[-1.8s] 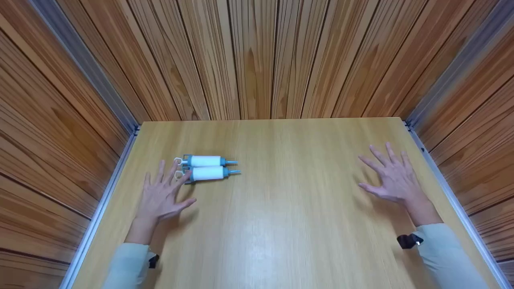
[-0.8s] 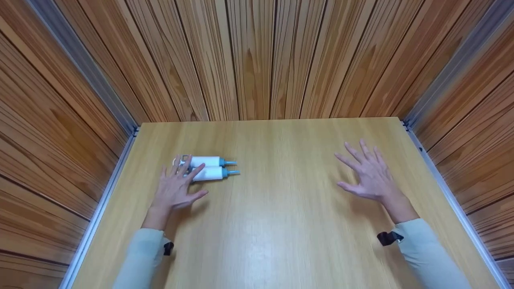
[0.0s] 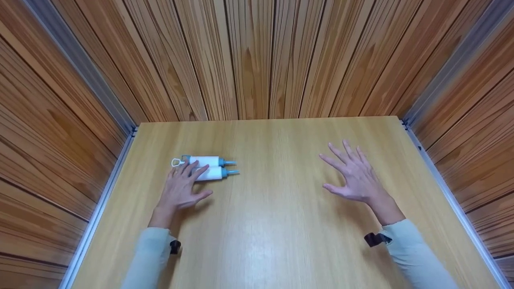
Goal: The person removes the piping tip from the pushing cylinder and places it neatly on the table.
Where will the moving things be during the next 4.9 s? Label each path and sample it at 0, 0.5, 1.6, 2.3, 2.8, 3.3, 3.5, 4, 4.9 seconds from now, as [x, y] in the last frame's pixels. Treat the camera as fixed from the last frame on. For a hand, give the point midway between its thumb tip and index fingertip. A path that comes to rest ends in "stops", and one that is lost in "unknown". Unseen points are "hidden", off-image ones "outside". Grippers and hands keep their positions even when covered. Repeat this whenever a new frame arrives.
white icing syringe cylinder with plunger: [206, 173] [206, 173] [205, 178] [204, 177] [207, 180] [216, 177] [221, 175] [236, 174] [260, 175]
blue piping tip with screw cap: [228, 173] [228, 173] [228, 173] [227, 173] [231, 176] [242, 172] [248, 171] [265, 170] [291, 173]
left hand: [214, 179] [213, 180] [205, 179] [204, 179] [207, 182] [216, 179] [221, 178] [237, 177] [260, 178]
right hand: [326, 171] [323, 172] [331, 173] [334, 171] [331, 169] [322, 169] [319, 169] [313, 171] [305, 172]

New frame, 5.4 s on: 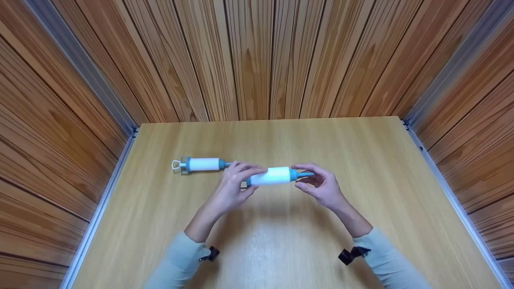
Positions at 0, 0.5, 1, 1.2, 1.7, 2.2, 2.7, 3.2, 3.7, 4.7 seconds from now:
white icing syringe cylinder with plunger: [267, 177] [270, 178] [273, 183] [274, 184] stops
blue piping tip with screw cap: [298, 174] [300, 177] [304, 180] [304, 181] stops
left hand: [267, 180] [268, 182] [269, 187] [270, 188] [271, 189] [271, 190] stops

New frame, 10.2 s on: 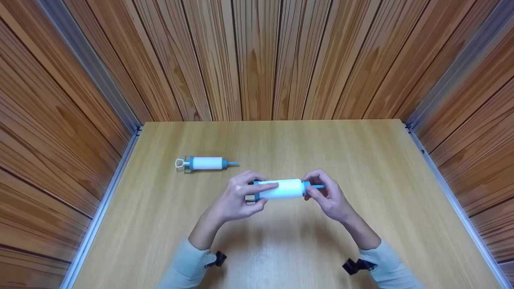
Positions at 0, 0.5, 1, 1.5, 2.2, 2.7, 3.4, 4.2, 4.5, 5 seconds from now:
white icing syringe cylinder with plunger: [278, 189] [278, 188] [278, 189] [277, 188] [278, 189] [278, 189] [273, 187] [273, 176] [273, 169] [274, 162]
left hand: [276, 194] [277, 193] [277, 194] [277, 194] [277, 194] [276, 195] [271, 191] [272, 179] [272, 173] [273, 167]
right hand: [309, 185] [309, 187] [309, 185] [310, 187] [310, 189] [311, 189] [316, 188] stops

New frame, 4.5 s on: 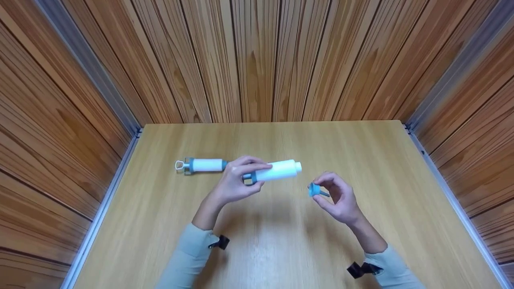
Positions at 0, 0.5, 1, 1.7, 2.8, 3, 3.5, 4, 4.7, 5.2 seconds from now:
white icing syringe cylinder with plunger: [273, 171] [274, 164] [272, 164] [262, 169] [251, 177] stops
blue piping tip with screw cap: [316, 190] [316, 191] [317, 191] [315, 192] [315, 193] [315, 193] [315, 193] [313, 189] [302, 190] [297, 189]
left hand: [271, 175] [273, 169] [271, 168] [261, 173] [250, 180] [250, 183] [251, 182] [252, 180] [256, 181] [262, 179]
right hand: [318, 191] [318, 191] [318, 192] [317, 193] [317, 195] [317, 195] [317, 195] [313, 190] [302, 191] [296, 191]

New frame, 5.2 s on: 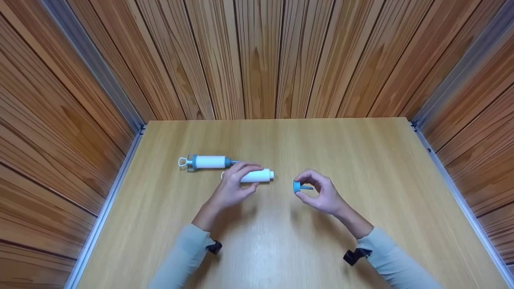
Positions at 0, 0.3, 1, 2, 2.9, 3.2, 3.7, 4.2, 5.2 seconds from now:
blue piping tip with screw cap: [300, 187] [295, 187] [291, 182] [289, 180] stops
left hand: [265, 177] [271, 178] [282, 179] [289, 181] stops
right hand: [299, 189] [295, 189] [292, 183] [290, 182] [294, 181] stops

